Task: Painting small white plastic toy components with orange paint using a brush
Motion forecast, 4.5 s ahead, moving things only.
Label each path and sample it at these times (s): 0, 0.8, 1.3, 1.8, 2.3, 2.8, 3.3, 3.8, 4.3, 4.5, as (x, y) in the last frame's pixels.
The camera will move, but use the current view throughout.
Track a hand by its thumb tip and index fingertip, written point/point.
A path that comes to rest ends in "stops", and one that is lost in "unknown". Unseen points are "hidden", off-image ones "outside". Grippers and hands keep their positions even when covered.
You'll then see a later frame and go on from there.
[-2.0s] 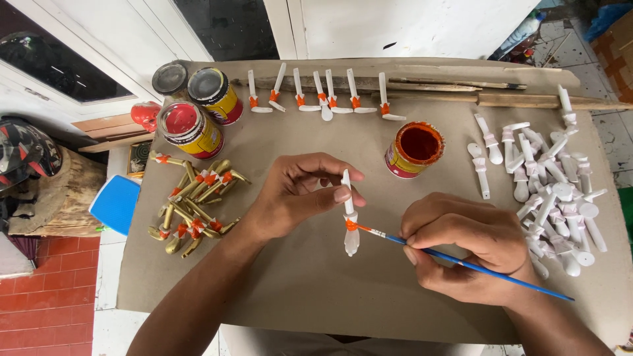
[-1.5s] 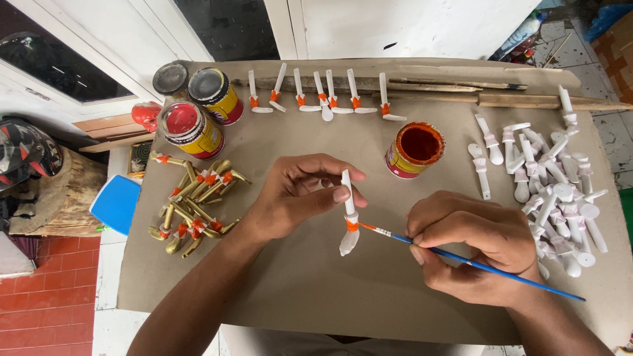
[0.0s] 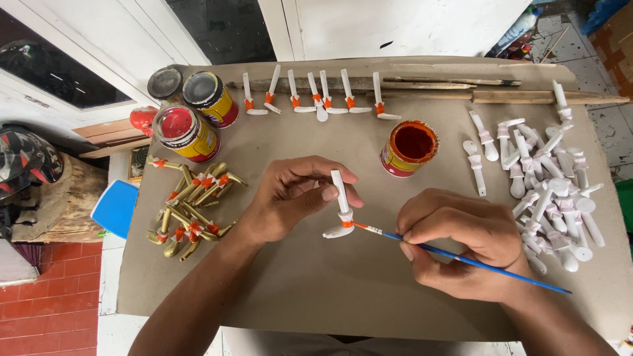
white plastic toy limb with orange band: (345, 211) (337, 194) (337, 196) (338, 196) (336, 196) (339, 196) (337, 196) (339, 196) (340, 201) (340, 203)
thin blue paintbrush: (459, 258) (480, 158) (450, 137) (470, 132) (487, 140) (477, 146) (488, 145) (499, 140) (479, 210) (468, 216)
left hand: (338, 190)/(354, 184) (326, 174)/(343, 169) (328, 181)/(347, 169) (329, 180)/(347, 165) (331, 178)/(348, 164) (331, 179)/(349, 164) (332, 179)/(350, 165) (332, 177)/(348, 166) (336, 182)/(342, 173) (339, 186)/(343, 175)
right hand: (401, 238)/(410, 242) (458, 156)/(451, 151) (432, 140)/(431, 139) (448, 135)/(453, 132) (471, 140)/(471, 124) (459, 143)/(457, 137) (469, 141)/(471, 137) (493, 135)/(499, 132) (463, 218)/(462, 199) (449, 225)/(437, 218)

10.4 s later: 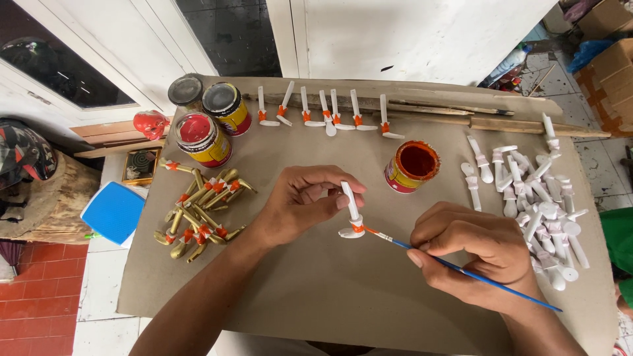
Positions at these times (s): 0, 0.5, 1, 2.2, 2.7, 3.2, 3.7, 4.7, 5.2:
thin blue paintbrush: (459, 269) (462, 273) (459, 272) (457, 276) (458, 275) (461, 274) (462, 274) (488, 273) (466, 271)
left hand: (349, 200)/(363, 191) (347, 202)/(359, 195) (347, 203)/(359, 197) (347, 203)/(359, 197) (347, 203)/(359, 199) (346, 204)/(358, 199) (347, 203)/(358, 200) (354, 208)/(352, 197) (359, 212)/(354, 196)
right hand: (408, 253)/(435, 256) (408, 256)/(435, 260) (408, 255)/(435, 258) (404, 258)/(430, 262) (403, 256)/(431, 262) (409, 257)/(433, 261) (409, 257)/(433, 261) (440, 269)/(466, 264) (418, 266)/(443, 260)

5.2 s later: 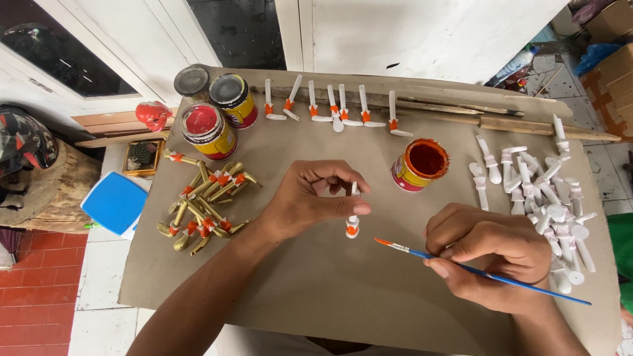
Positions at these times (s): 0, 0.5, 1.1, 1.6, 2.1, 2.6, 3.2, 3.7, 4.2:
thin blue paintbrush: (479, 272) (459, 278) (453, 275) (456, 277) (456, 275) (455, 273) (457, 274) stops
right hand: (429, 265)/(455, 260) (408, 265)/(432, 263) (400, 258)/(426, 262) (404, 259)/(427, 264) (403, 258)/(429, 260) (402, 256)/(428, 260) (405, 256)/(431, 260) stops

